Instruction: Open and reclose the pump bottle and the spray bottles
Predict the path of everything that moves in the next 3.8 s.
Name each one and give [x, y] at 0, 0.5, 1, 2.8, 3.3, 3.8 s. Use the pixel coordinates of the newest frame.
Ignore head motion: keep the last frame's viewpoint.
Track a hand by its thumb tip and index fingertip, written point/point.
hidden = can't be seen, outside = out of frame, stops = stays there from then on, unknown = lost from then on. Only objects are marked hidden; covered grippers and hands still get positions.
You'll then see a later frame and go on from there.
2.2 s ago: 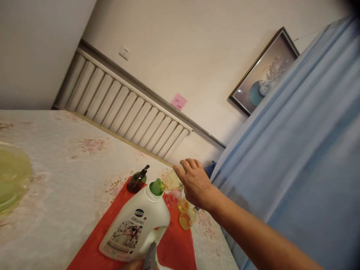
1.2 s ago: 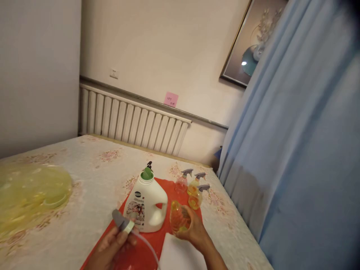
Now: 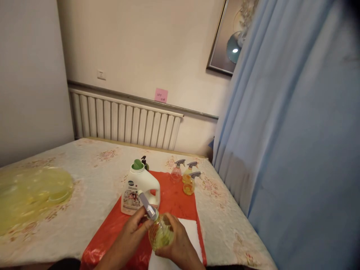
clear yellowish spray bottle body: [161, 233] [160, 237] [159, 237] [160, 248] stops
grey trigger spray head with tube: [148, 207] [147, 208] [148, 209] [161, 209] [161, 214] [160, 214]
left hand: [154, 217]/[157, 209] [153, 217]/[157, 207] [151, 221]/[156, 210] [160, 219]/[160, 211] [160, 221]/[163, 213] [164, 222]/[163, 216]
right hand: [156, 250]/[160, 222] [156, 255]/[159, 223] [154, 260]/[159, 225] [153, 268]/[157, 230] outside/[156, 234] [154, 269]/[157, 234]

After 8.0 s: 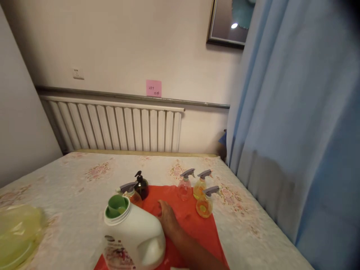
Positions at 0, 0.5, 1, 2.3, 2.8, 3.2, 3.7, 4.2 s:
clear yellow spray bottle body: [204, 207] [204, 206] [205, 207] outside outside outside outside outside
grey trigger spray head with tube: [211, 191] [212, 190] [212, 191] outside outside outside outside outside
right hand: [156, 217]/[157, 200] [203, 212]/[206, 206] [200, 206]/[207, 203] outside outside unknown

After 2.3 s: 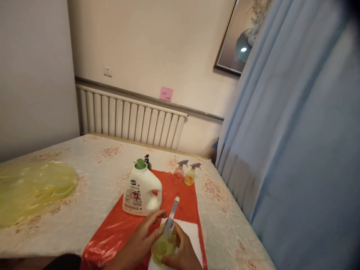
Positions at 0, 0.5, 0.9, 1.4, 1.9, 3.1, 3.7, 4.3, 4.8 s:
clear yellow spray bottle body: [164, 248] [161, 260] [162, 258] [163, 257] [163, 254] [162, 259] [161, 259] [159, 257] [160, 261]
grey trigger spray head with tube: [171, 218] [167, 230] [169, 228] [168, 226] [167, 224] hidden [165, 225] [155, 204] [158, 197]
left hand: [163, 227]/[167, 212] [168, 238]/[172, 236] [171, 242]/[169, 235] [168, 241]/[174, 232] [168, 240]/[168, 233] unknown
right hand: [163, 261]/[165, 221] outside/[161, 231] unknown

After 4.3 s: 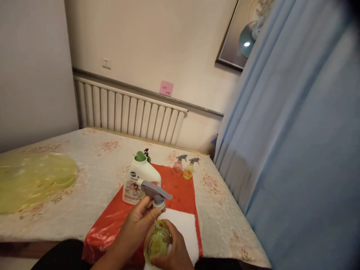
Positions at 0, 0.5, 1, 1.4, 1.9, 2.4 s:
clear yellow spray bottle body: [157, 241] [158, 245] [157, 245] [157, 244] [157, 249] [157, 243]
grey trigger spray head with tube: [155, 193] [158, 186] [160, 187] [165, 191] [174, 206] [158, 192]
left hand: [163, 207]/[161, 205] [162, 200]/[163, 193] [162, 203]/[163, 200] [165, 208]/[159, 214] [169, 220]/[163, 227] [159, 205]/[162, 197]

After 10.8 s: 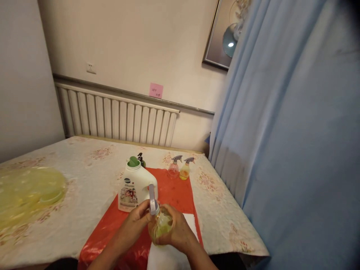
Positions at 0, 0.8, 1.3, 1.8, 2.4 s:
clear yellow spray bottle body: [160, 227] [156, 239] [157, 237] stops
left hand: [159, 211]/[161, 204] [157, 211]/[160, 205] [154, 207]/[154, 198] [157, 208]/[156, 207] [156, 209]/[156, 209]
right hand: [154, 242]/[156, 209] [151, 254]/[151, 220] [154, 251]/[155, 220] [153, 250]/[154, 218] [151, 251]/[155, 221]

